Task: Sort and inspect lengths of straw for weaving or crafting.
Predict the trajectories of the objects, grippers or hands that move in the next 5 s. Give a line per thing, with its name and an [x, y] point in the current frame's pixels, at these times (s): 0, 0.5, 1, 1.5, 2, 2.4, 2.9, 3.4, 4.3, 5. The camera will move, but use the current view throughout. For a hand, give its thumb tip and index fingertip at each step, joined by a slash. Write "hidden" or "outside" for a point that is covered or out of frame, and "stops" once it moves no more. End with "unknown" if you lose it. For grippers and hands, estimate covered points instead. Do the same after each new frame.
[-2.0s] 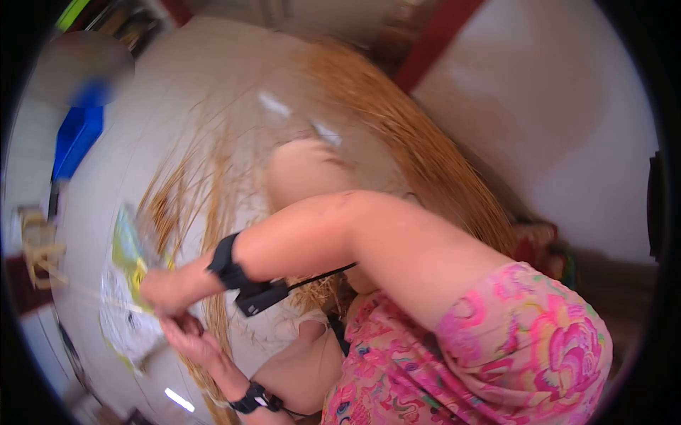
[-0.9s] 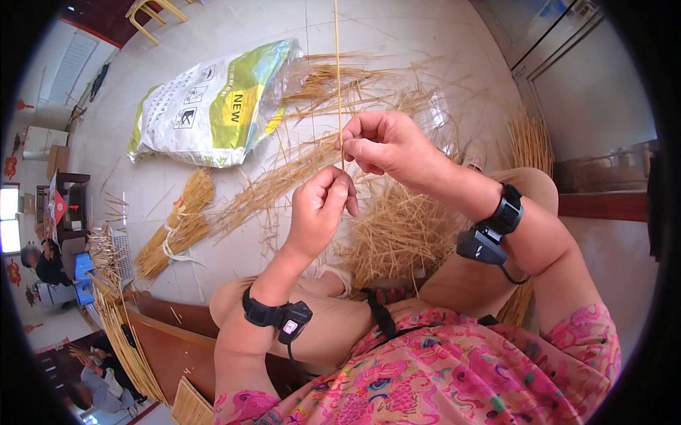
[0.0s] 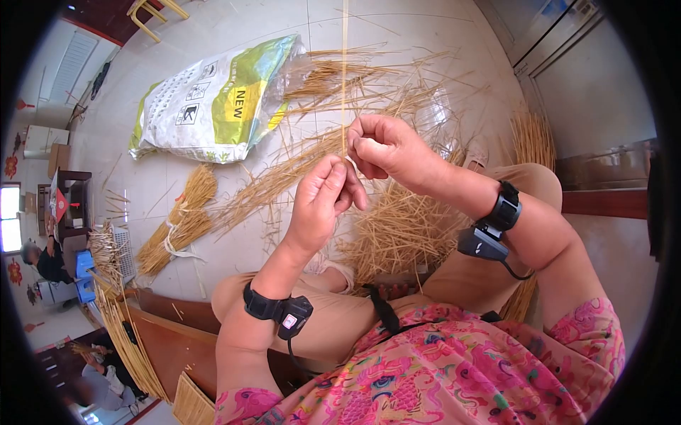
long thin straw stalk: [344, 83] [354, 83] [358, 84] [315, 84] [277, 100] [341, 85] [349, 87] stops
left hand: [338, 163]/[352, 182] [349, 169]/[357, 168] [351, 170]/[360, 171] [334, 159]/[352, 166] [305, 151]/[319, 158] [342, 170]/[354, 184] [345, 176]/[357, 193] [344, 164]/[357, 178] [343, 169]/[357, 185] [333, 164]/[347, 179]
right hand: [350, 146]/[353, 151] [353, 136]/[355, 138] [354, 140]/[355, 143] [353, 151]/[354, 154] [355, 201]/[366, 196] [348, 154]/[350, 161] [352, 156]/[353, 167] [349, 152]/[354, 161] [351, 152]/[353, 161] [356, 167]/[357, 165]

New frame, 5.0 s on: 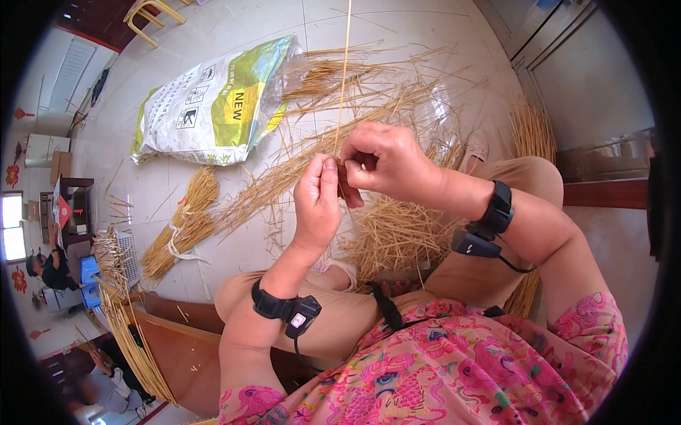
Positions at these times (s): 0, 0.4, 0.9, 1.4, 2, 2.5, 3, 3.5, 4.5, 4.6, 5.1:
long thin straw stalk: [344, 83] [309, 82] [393, 48] [370, 64] [397, 57] [428, 35] [429, 44] [398, 61] [399, 65] [395, 64] [389, 63]
left hand: [330, 160]/[345, 175] [312, 154]/[328, 166] [348, 174]/[349, 166] [345, 155]/[354, 162] [327, 162]/[328, 159] [310, 159]/[309, 155] [306, 158]/[304, 153] [327, 161]/[325, 156] [331, 162]/[330, 164] [330, 162]/[330, 164] [331, 164]/[334, 168]
right hand: [353, 162]/[354, 159] [350, 162]/[363, 162] [393, 48]/[383, 59] [351, 130]/[343, 135] [395, 63]/[381, 65] [448, 22]/[433, 23] [462, 24]/[446, 21] [378, 86]/[370, 94] [390, 80]/[377, 80] [389, 76]/[374, 76] [392, 74]/[370, 74]

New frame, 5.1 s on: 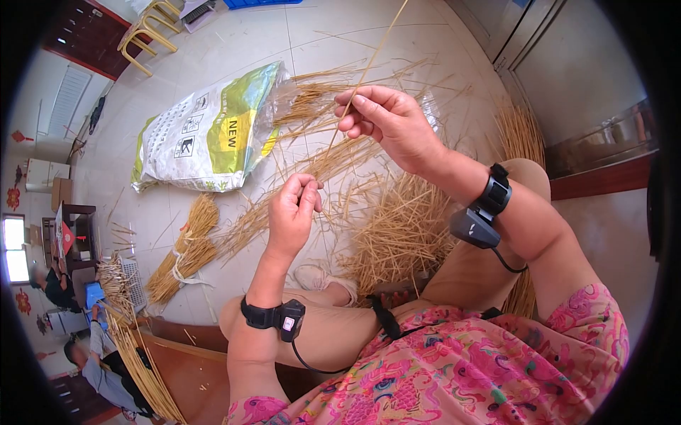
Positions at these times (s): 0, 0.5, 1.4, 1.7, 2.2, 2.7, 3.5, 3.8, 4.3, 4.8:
long thin straw stalk: [358, 87] [360, 87] [344, 96] [341, 97] [349, 95] [359, 96] [364, 95] [367, 95] [355, 96] [342, 97]
right hand: [358, 97]/[339, 100] [359, 98]/[343, 104] [339, 174]/[337, 182] [335, 186]/[336, 184] [333, 148]/[333, 153] [335, 145]/[333, 152] [341, 142]/[332, 144] [344, 143]/[333, 143] [342, 135]/[335, 137] [343, 141]/[341, 147]

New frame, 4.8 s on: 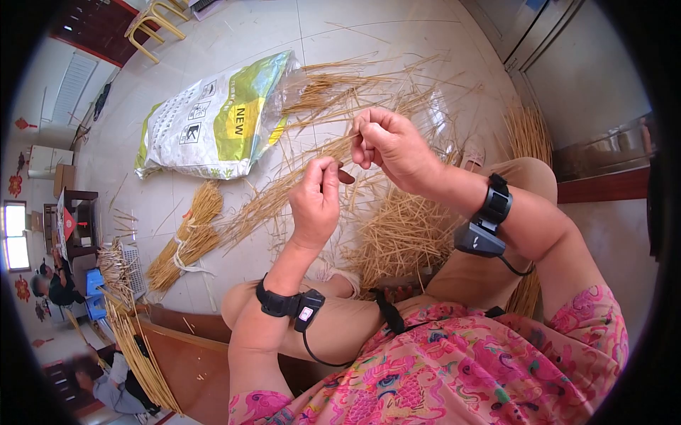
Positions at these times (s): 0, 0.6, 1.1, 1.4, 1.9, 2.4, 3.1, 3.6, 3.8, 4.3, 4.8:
long thin straw stalk: [360, 85] [319, 84] [340, 85] [340, 85] [316, 85] [350, 86] [356, 90] [360, 91] [370, 90] [321, 87] [361, 88]
left hand: [334, 166]/[336, 165] [315, 156]/[323, 160] [329, 161]/[334, 164] [328, 160]/[335, 165] [317, 156]/[325, 158] [336, 162]/[344, 170] [339, 165]/[348, 173] [338, 167]/[351, 173] [339, 167]/[353, 170] [313, 158]/[325, 165] [332, 160]/[345, 168]
right hand: [359, 129]/[357, 135] [341, 171]/[343, 165] [338, 152]/[343, 154] [339, 159]/[343, 159] [341, 185]/[348, 180] [345, 146]/[344, 148] [351, 133]/[350, 137] [352, 133]/[351, 141] [352, 134]/[355, 149] [358, 174]/[369, 176] [340, 149]/[339, 151]

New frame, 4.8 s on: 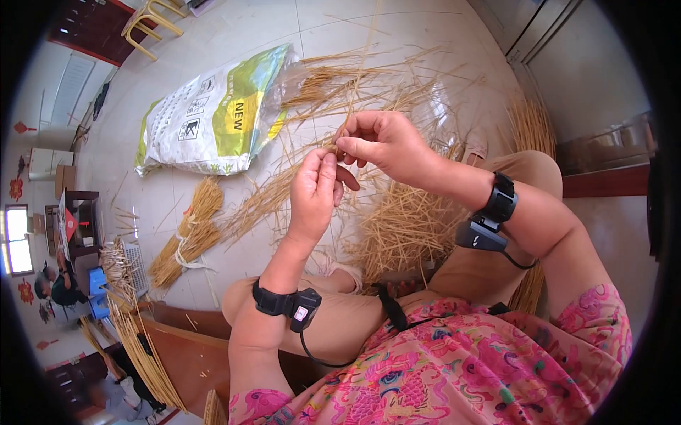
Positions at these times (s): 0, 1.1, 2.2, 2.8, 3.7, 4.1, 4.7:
long thin straw stalk: [360, 79] [396, 82] [351, 81] [353, 81] [358, 81] [354, 81] [353, 84]

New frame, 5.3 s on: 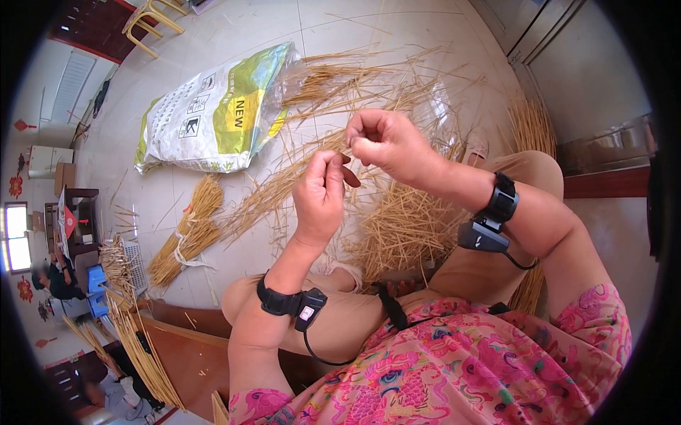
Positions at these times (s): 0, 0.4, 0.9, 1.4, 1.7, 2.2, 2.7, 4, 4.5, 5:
long thin straw stalk: [354, 81] [327, 80] [464, 21] [617, 213] hidden hidden hidden hidden hidden hidden
long thin straw stalk: hidden hidden hidden hidden hidden hidden hidden [339, 136] [365, 62] [381, 47]
left hand: [339, 159]/[344, 164] [325, 153]/[335, 159] [319, 148]/[305, 124] [332, 153]/[320, 127] [323, 167]/[317, 145] [324, 196]/[324, 183] [315, 199]/[314, 197] [280, 173]/[283, 169] [315, 146]/[312, 122] [329, 179]/[336, 187]
right hand: [353, 145]/[351, 146] [338, 161]/[351, 165] [494, 3]/[477, 2] [633, 228]/[632, 228] [553, 285]/[553, 285] [547, 268]/[546, 270] [392, 194]/[387, 179] [385, 178]/[390, 163] [340, 73]/[342, 88] [417, 6]/[404, 16]

